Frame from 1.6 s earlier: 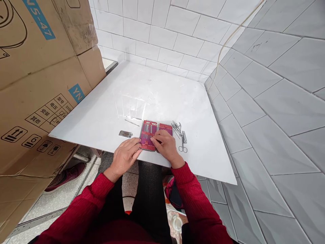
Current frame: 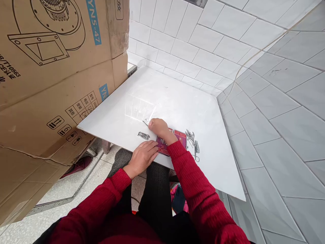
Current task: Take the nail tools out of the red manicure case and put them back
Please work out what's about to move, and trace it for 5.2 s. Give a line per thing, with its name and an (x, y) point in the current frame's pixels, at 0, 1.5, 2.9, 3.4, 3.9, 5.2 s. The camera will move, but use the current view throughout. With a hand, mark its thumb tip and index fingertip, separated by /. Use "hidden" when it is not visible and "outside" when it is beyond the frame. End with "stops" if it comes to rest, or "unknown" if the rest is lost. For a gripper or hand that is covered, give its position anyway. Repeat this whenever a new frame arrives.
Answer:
slim metal manicure pick: hidden (172, 129) (170, 133) (169, 136) (169, 136) hidden
right hand: (152, 126)/(150, 128) (172, 128)/(171, 123) (173, 130)/(168, 131) (172, 130)/(168, 131) (171, 130)/(169, 132) (153, 122)/(150, 121)

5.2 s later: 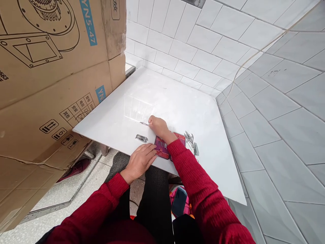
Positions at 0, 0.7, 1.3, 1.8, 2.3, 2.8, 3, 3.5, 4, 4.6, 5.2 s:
flat metal nail file: (145, 124) (173, 129) (182, 127) (177, 131) (174, 133) (174, 132) (174, 132) (177, 129) (175, 130) (173, 132) (173, 132)
left hand: (156, 155)/(159, 152) (157, 154)/(158, 152) (157, 154)/(159, 152) (158, 154)/(159, 152) (158, 154)/(159, 152) (158, 154)/(159, 152) (158, 154)/(159, 152) (165, 149)/(166, 147) (169, 141)/(169, 144) (160, 155)/(162, 152) (159, 155)/(161, 153)
right hand: (152, 124)/(148, 123) (174, 124)/(173, 125) (176, 125)/(176, 123) (174, 126)/(174, 128) (173, 129)/(174, 121) (173, 129)/(175, 121) (174, 128)/(175, 124) (174, 127)/(173, 126) (170, 128)/(170, 131) (175, 126)/(173, 123) (176, 126)/(175, 123)

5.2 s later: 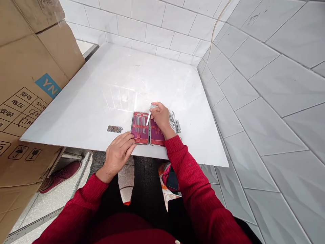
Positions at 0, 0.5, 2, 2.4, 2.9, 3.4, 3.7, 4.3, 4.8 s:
flat metal nail file: (149, 116) (148, 118) (146, 123) stops
silver nail clipper: (114, 130) (114, 130) (114, 130) (114, 130) (114, 130) (114, 130) (113, 131) (114, 130) (141, 131)
left hand: (135, 145)/(136, 142) (135, 145)/(137, 142) (134, 145)/(136, 142) (134, 145)/(136, 142) (134, 145)/(137, 142) (133, 147)/(134, 150) (132, 147)/(134, 149) (132, 146)/(134, 148) (133, 146)/(137, 142)
right hand: (150, 109)/(150, 105) (152, 109)/(147, 108) (150, 113)/(145, 114) (152, 122)/(148, 123) (139, 131)/(136, 134) (115, 131)/(117, 133) (117, 133)/(118, 132) (118, 132)/(117, 130) (147, 134)/(144, 133)

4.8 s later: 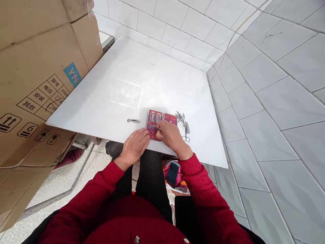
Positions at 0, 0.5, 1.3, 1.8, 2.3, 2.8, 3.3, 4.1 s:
silver nail clipper: (156, 127) (156, 135) stops
silver nail clipper: (134, 121) (134, 121) (134, 121) (134, 121) (133, 121) (147, 117) (158, 133) (156, 134)
right hand: (160, 131)/(158, 130) (161, 137)/(158, 136) (153, 136)/(150, 138) (145, 125)/(143, 124) (139, 122)/(137, 124) (153, 121)/(151, 120) (164, 135)/(161, 134) (162, 134)/(160, 134)

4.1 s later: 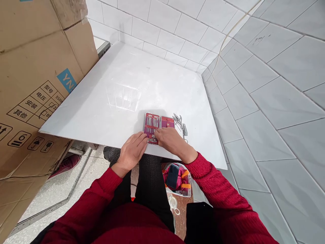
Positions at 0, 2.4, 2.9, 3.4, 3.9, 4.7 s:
silver nail clipper: (153, 138) (158, 132) stops
silver tweezers: (179, 123) (179, 123) (179, 123) (180, 119) (181, 117) (185, 119)
left hand: (145, 144)/(151, 137) (155, 111)/(155, 112) (150, 110)/(153, 114) (151, 108)/(152, 114) (153, 112)/(152, 115) (154, 112)/(152, 115)

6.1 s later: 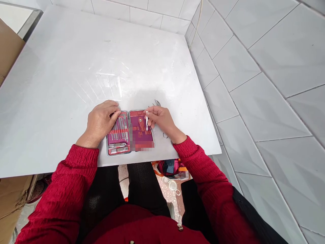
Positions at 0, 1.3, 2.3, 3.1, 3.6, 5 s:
silver tweezers: (147, 121) (146, 123) (147, 123) (145, 123) (146, 124) (146, 129)
right hand: (144, 112)/(145, 114) (145, 114)/(146, 117) (144, 113)/(146, 114) (145, 115)/(144, 117) (145, 116)/(144, 117) (147, 121)/(146, 124)

